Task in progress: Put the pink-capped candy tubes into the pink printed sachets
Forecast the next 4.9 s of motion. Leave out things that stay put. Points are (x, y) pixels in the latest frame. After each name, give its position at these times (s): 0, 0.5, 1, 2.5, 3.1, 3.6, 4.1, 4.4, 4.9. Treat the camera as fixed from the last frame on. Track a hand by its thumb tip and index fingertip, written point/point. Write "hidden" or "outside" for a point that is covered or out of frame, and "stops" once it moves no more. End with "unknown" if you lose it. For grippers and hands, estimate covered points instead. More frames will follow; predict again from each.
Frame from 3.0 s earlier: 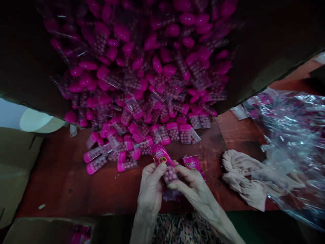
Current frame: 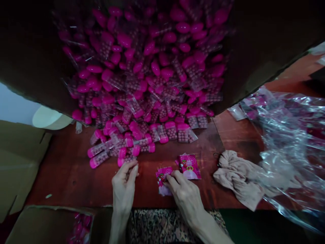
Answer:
pink printed sachet: (165, 180) (165, 181) (165, 171) (149, 163) (147, 163) (144, 161) (132, 160) (137, 152) (148, 153)
pink-capped candy tube: (162, 134) (162, 134) (162, 134) (162, 134) (165, 149) (164, 150) (159, 154) (154, 169) (151, 179)
left hand: (138, 166)/(138, 162) (157, 170)/(159, 169) (160, 163)/(157, 161) (142, 154)/(140, 154) (139, 156)/(138, 152) (136, 155)/(134, 150) (125, 154)/(123, 148) (127, 144)/(127, 138) (138, 145)/(138, 149)
right hand: (169, 178)/(165, 180) (173, 179)/(165, 179) (165, 173)/(168, 167) unknown

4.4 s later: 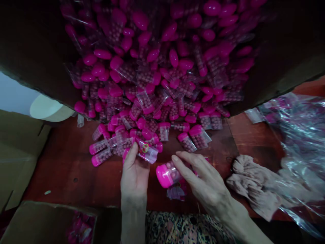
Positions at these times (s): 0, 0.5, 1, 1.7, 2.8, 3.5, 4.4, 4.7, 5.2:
pink printed sachet: (146, 151) (162, 154) (162, 152) (176, 156) (166, 147) (165, 147) (154, 147) (157, 147) (164, 150)
pink-capped candy tube: (169, 174) (167, 185) (168, 182) (189, 181) (184, 168) (185, 175) (183, 173) (179, 172) (186, 167)
left hand: (137, 142)/(137, 136) (152, 145)/(150, 149) (149, 143)/(150, 148) (168, 150)/(168, 154) (154, 141)/(158, 146) (154, 141)/(158, 146) (142, 141)/(147, 143) (145, 141)/(149, 144) (154, 141)/(155, 142)
right hand: (188, 173)/(172, 158) (187, 189)/(167, 172) (185, 184)/(166, 170) (187, 176)/(174, 176) (189, 153)/(179, 173) (179, 164)/(178, 181) (181, 151)/(184, 180) (182, 151)/(177, 177) (192, 162)/(179, 159)

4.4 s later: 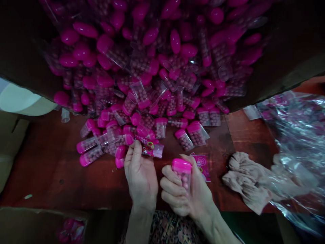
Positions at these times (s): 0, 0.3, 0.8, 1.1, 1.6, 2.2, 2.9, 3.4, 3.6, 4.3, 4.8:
pink printed sachet: (150, 146) (154, 146) (161, 150) (165, 150) (164, 148) (169, 144) (171, 140) (174, 139) (176, 139) (180, 142) (171, 139)
pink-capped candy tube: (182, 175) (178, 174) (185, 168) (184, 164) (183, 162) (188, 161) (189, 161) (190, 159) (192, 158) (194, 161) (187, 157)
left hand: (136, 140)/(142, 142) (139, 140)/(144, 143) (150, 140)/(151, 141) (152, 140)/(154, 142) (154, 140)/(155, 142) (175, 143)/(171, 140) (178, 143)/(177, 138) (180, 143)/(178, 143) (182, 144)/(181, 143) (189, 151)/(188, 147) (180, 147)/(177, 144)
right hand: (179, 150)/(183, 182) (180, 150)/(175, 180) (192, 163)/(177, 158) (182, 162)/(177, 160) (175, 161)/(176, 156) (180, 160)/(182, 153) (181, 161)/(183, 149) (182, 158)/(185, 147) (184, 159)/(183, 148) (186, 163)/(191, 145) (185, 161)/(184, 171)

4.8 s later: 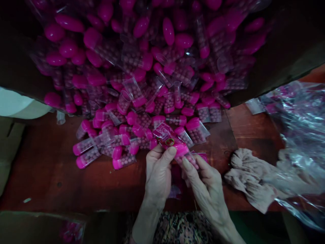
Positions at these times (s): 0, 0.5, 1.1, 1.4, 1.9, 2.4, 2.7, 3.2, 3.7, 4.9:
pink printed sachet: (168, 138) (170, 139) (178, 140) (174, 144) (173, 145) (161, 146) (168, 147) (165, 146) (162, 144) (157, 146)
pink-capped candy tube: (185, 156) (185, 154) (193, 159) (190, 162) (188, 163) (177, 162) (183, 163) (178, 161) (177, 160) (174, 162)
left hand: (177, 146)/(174, 143) (176, 147)/(176, 145) (188, 154)/(189, 151) (186, 157)/(185, 153) (184, 157)/(186, 156) (173, 150)/(174, 153) (182, 157)/(184, 153) (178, 153)/(180, 152) (173, 149)/(175, 148) (168, 155)/(173, 147)
right hand: (183, 160)/(183, 171) (183, 159)/(184, 171) (188, 164)/(187, 173) (185, 167)/(184, 173) (184, 167)/(181, 172) (173, 166)/(172, 173) (177, 168)/(168, 157) (174, 164)/(167, 165) (172, 165)/(168, 158) (171, 171)/(165, 169)

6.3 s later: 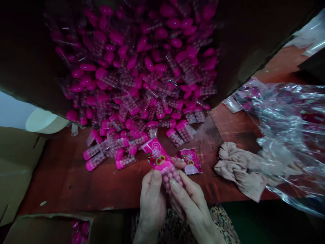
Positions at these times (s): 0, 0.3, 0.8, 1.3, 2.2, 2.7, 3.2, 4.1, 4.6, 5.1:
pink printed sachet: (157, 156) (151, 160) (149, 163) (158, 164) (153, 150) (150, 147) (155, 154) hidden hidden hidden
pink-capped candy tube: (170, 175) (164, 178) (164, 178) (171, 179) (165, 161) (162, 161) (166, 164) hidden hidden hidden
pink printed sachet: hidden hidden hidden hidden hidden hidden hidden (170, 178) (170, 178) (169, 171)
left hand: (158, 167)/(171, 164) (146, 169)/(164, 161) (157, 167)/(167, 166) (170, 175)/(177, 174) (159, 157)/(170, 150) (155, 153)/(174, 152) (164, 161)/(175, 155) (79, 200)/(92, 194) (169, 171)/(167, 163) (164, 167)/(161, 172)
right hand: (169, 179)/(163, 182) (164, 184)/(159, 186) (164, 183)/(155, 179) (171, 183)/(162, 184) (169, 166)/(161, 171) (161, 170)/(160, 178) (165, 170)/(167, 182) (231, 160)/(226, 156) (225, 160)/(226, 155) (180, 166)/(180, 160)

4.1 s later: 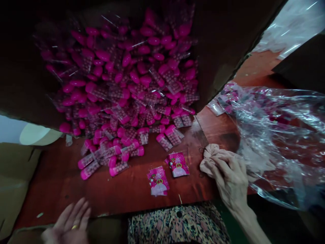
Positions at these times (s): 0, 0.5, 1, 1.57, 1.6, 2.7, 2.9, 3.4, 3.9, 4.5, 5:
pink printed sachet: (158, 182) (158, 182) (158, 175) (153, 176) (152, 176) (126, 174) (125, 174) (122, 164) (128, 163) (129, 161) (132, 161)
pink-capped candy tube: hidden hidden hidden hidden hidden hidden hidden (142, 137) (145, 169) (144, 169) (147, 166)
left hand: (73, 210)/(86, 203) (159, 175)/(157, 167) (152, 172)/(150, 177) (147, 171)/(146, 176) (147, 171)/(145, 177) (122, 169)/(123, 167) (117, 168)/(116, 164) (116, 158)/(114, 156) (120, 155)/(120, 154) (124, 155)/(124, 159) (127, 155)/(127, 156)
right hand: (212, 162)/(209, 157) (205, 162)/(206, 157) (165, 170)/(165, 165) (157, 175)/(158, 185) (157, 175)/(159, 186) (129, 165)/(126, 162) (137, 143)/(128, 131) (134, 142)/(141, 139) (137, 176)/(149, 175) (137, 176)/(145, 171) (142, 170)/(145, 169)

